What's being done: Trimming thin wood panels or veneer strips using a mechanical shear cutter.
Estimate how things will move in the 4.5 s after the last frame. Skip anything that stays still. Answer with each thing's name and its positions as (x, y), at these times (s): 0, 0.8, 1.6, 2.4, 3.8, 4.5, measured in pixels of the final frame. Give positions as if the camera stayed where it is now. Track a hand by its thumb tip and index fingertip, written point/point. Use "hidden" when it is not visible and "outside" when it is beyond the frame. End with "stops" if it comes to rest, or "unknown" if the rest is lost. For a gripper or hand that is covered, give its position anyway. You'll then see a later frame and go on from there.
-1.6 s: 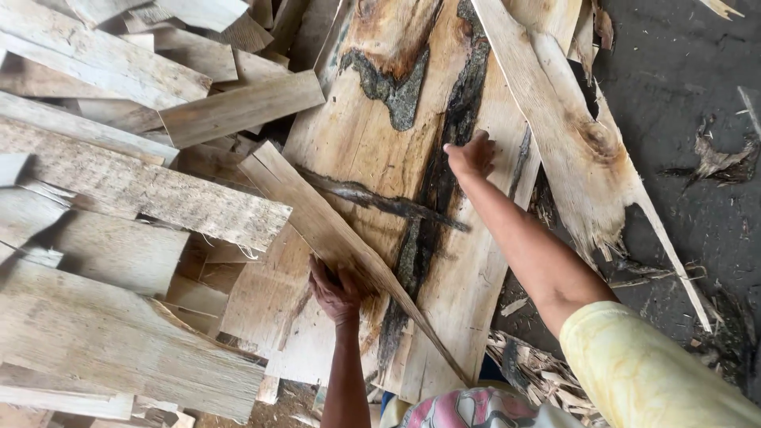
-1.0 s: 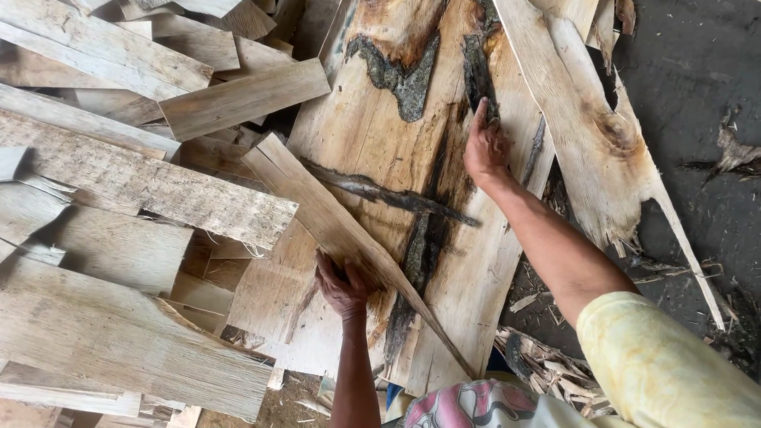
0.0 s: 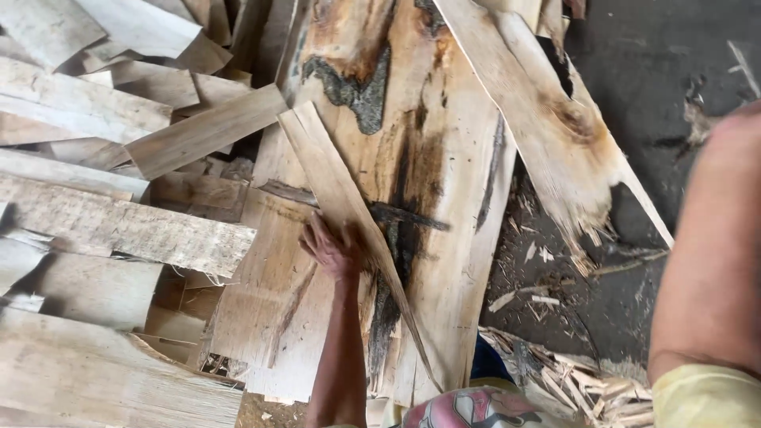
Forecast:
tapered veneer strip: (342, 200) (326, 173) (326, 170) (330, 175) stops
curved gray bark piece: (354, 93) (332, 71) (353, 105) hidden hidden hidden
small gray bark chunk: (428, 12) (428, 12) (428, 12) (428, 12) outside outside

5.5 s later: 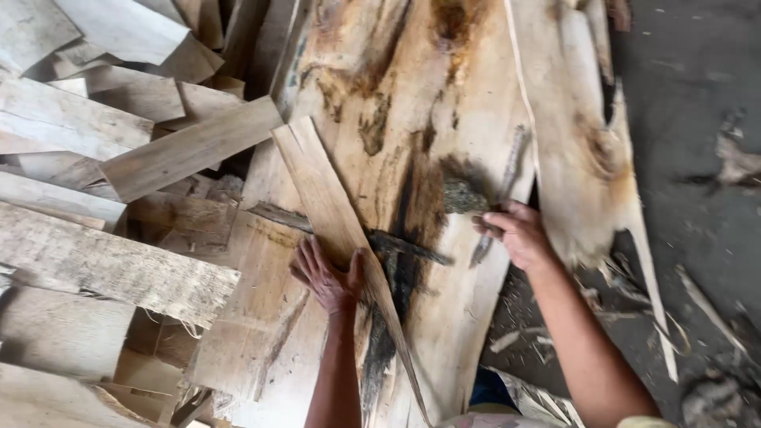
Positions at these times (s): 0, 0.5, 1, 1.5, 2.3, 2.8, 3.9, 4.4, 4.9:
tapered veneer strip: (333, 214) (343, 223) (276, 279) (292, 303) stops
narrow dark bark stick: (375, 239) (375, 239) (348, 245) (365, 281) (439, 254) outside hidden hidden hidden
long black bark strip with pale end: (390, 315) (390, 315) (390, 315) (390, 315) (446, 286) (714, 298) hidden hidden hidden
thin gray bark sliver: (505, 184) (505, 184) (505, 184) (505, 184) (505, 184) (505, 184) (489, 218) hidden hidden
left hand: (362, 252)/(311, 238) (354, 259)/(327, 245) (276, 340)/(259, 324) (388, 368)/(351, 340) (439, 382)/(434, 362) (427, 359)/(405, 325) (426, 356)/(394, 321) (428, 354)/(397, 317) (428, 348)/(396, 309)
right hand: (490, 215)/(489, 210) outside (414, 261)/(413, 238) (414, 346)/(419, 321) (450, 337)/(465, 314) (616, 339)/(625, 323) (481, 268)/(488, 259) (629, 343)/(680, 287) (578, 377)/(587, 354)

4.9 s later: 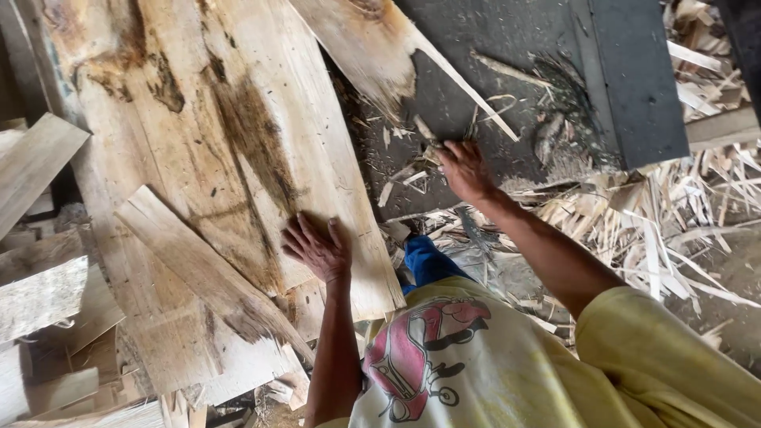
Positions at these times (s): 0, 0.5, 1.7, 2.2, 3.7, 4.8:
large knotted veneer sheet: (363, 36) (363, 36) (363, 36) (363, 36) (374, 63) (589, 37)
dark bark clump: (559, 133) (559, 133) (592, 221) hidden hidden hidden
left hand: (333, 220)/(296, 214) (331, 216)/(294, 210) (395, 115)/(361, 103) (396, 113)/(362, 101) (431, 175)/(409, 156) (552, 158)/(530, 139)
right hand: (444, 167)/(437, 147) (600, 238)/(597, 230) (624, 245)/(603, 226) (490, 24)/outside (489, 161)/(500, 124) (625, 200)/(622, 184)

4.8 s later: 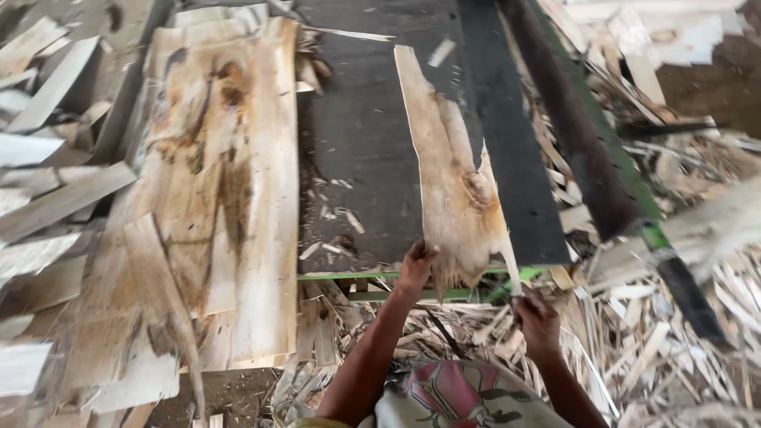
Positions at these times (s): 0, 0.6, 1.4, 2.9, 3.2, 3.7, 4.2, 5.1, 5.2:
large knotted veneer sheet: (452, 172) (517, 174) (526, 153) (516, 180) (518, 210) (484, 278) (391, 237) (424, 200) (435, 193)
green shear blade lever with black handle: (589, 137) (595, 148) (595, 163) (610, 168) (628, 158) stops
left hand: (440, 251)/(432, 238) (497, 243)/(493, 237) (517, 219)/(503, 209) (493, 239)/(488, 234) (463, 261)/(457, 252) (394, 284)/(411, 258) (466, 257)/(450, 230) (410, 200)/(408, 198) (423, 196)/(416, 194)
right hand: (515, 300)/(516, 287) (694, 282)/(649, 274) (646, 306)/(649, 276) (659, 306)/(643, 287) (577, 301)/(585, 271) (528, 257)/(528, 245) (540, 222)/(536, 214) (541, 296)/(552, 263) (537, 320)/(550, 275)

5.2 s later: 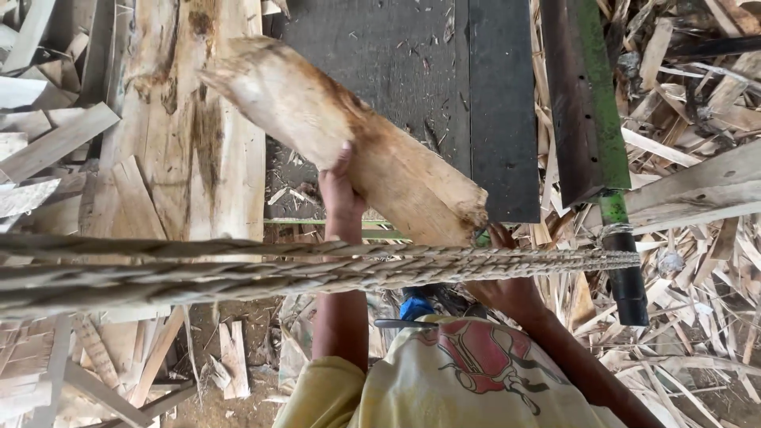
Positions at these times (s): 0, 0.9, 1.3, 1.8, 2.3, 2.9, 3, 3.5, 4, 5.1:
large knotted veneer sheet: (351, 145) (487, 130) (499, 135) (510, 107) (507, 101) (505, 84) (505, 86) (498, 91) (453, 122) (369, 149)
green shear blade lever with black handle: (589, 101) (589, 101) (589, 101) (587, 87) (558, 105) (546, 112) (550, 106) (562, 100) (579, 116) (582, 136)
left hand: (345, 148)/(349, 143) (486, 184)/(480, 180) (485, 181)/(479, 174) (502, 155)/(476, 116) (499, 141)/(474, 105) (495, 135)/(476, 102) (492, 134)/(474, 101) (491, 125)/(481, 118) (466, 153)/(456, 148) (407, 170)/(395, 162)
right hand: (469, 275)/(486, 231) (502, 283)/(515, 251) (545, 263)/(532, 252) (614, 252)/(622, 210) (575, 256)/(598, 217) (556, 263)/(569, 249) (553, 261)/(571, 240) (579, 247)/(596, 221) (617, 251)/(606, 228) (652, 313)/(665, 301)

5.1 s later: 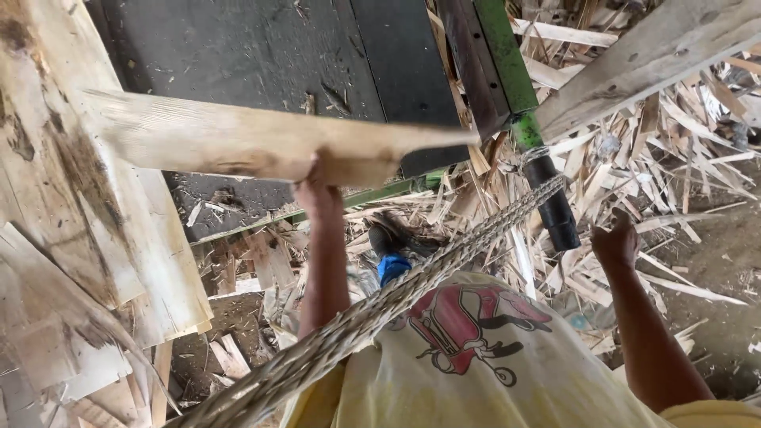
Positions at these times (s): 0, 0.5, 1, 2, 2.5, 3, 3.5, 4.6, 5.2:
large knotted veneer sheet: (268, 143) (337, 115) (341, 117) (330, 92) (382, 115) (369, 116) (342, 96) (316, 112) (362, 160)
green shear blade lever with black handle: (493, 65) (495, 52) (478, 57) (482, 47) (472, 47) (470, 52) (468, 61) (464, 54) (435, 41)
left hand: (319, 155)/(304, 148) (342, 125)/(350, 133) (373, 114)/(372, 123) (369, 113)/(362, 113) (344, 182)/(329, 179) (341, 212)/(335, 210) (255, 129)/(253, 127) (282, 188)/(278, 188) (387, 247)/(395, 244)
right hand: (599, 225)/(608, 209) (541, 227)/(554, 207) (523, 219)/(538, 193) (523, 223)/(534, 199) (523, 226)/(538, 194) (522, 226)/(537, 182) (517, 226)/(534, 187) (526, 233)/(528, 210) (438, 243)/(426, 232)

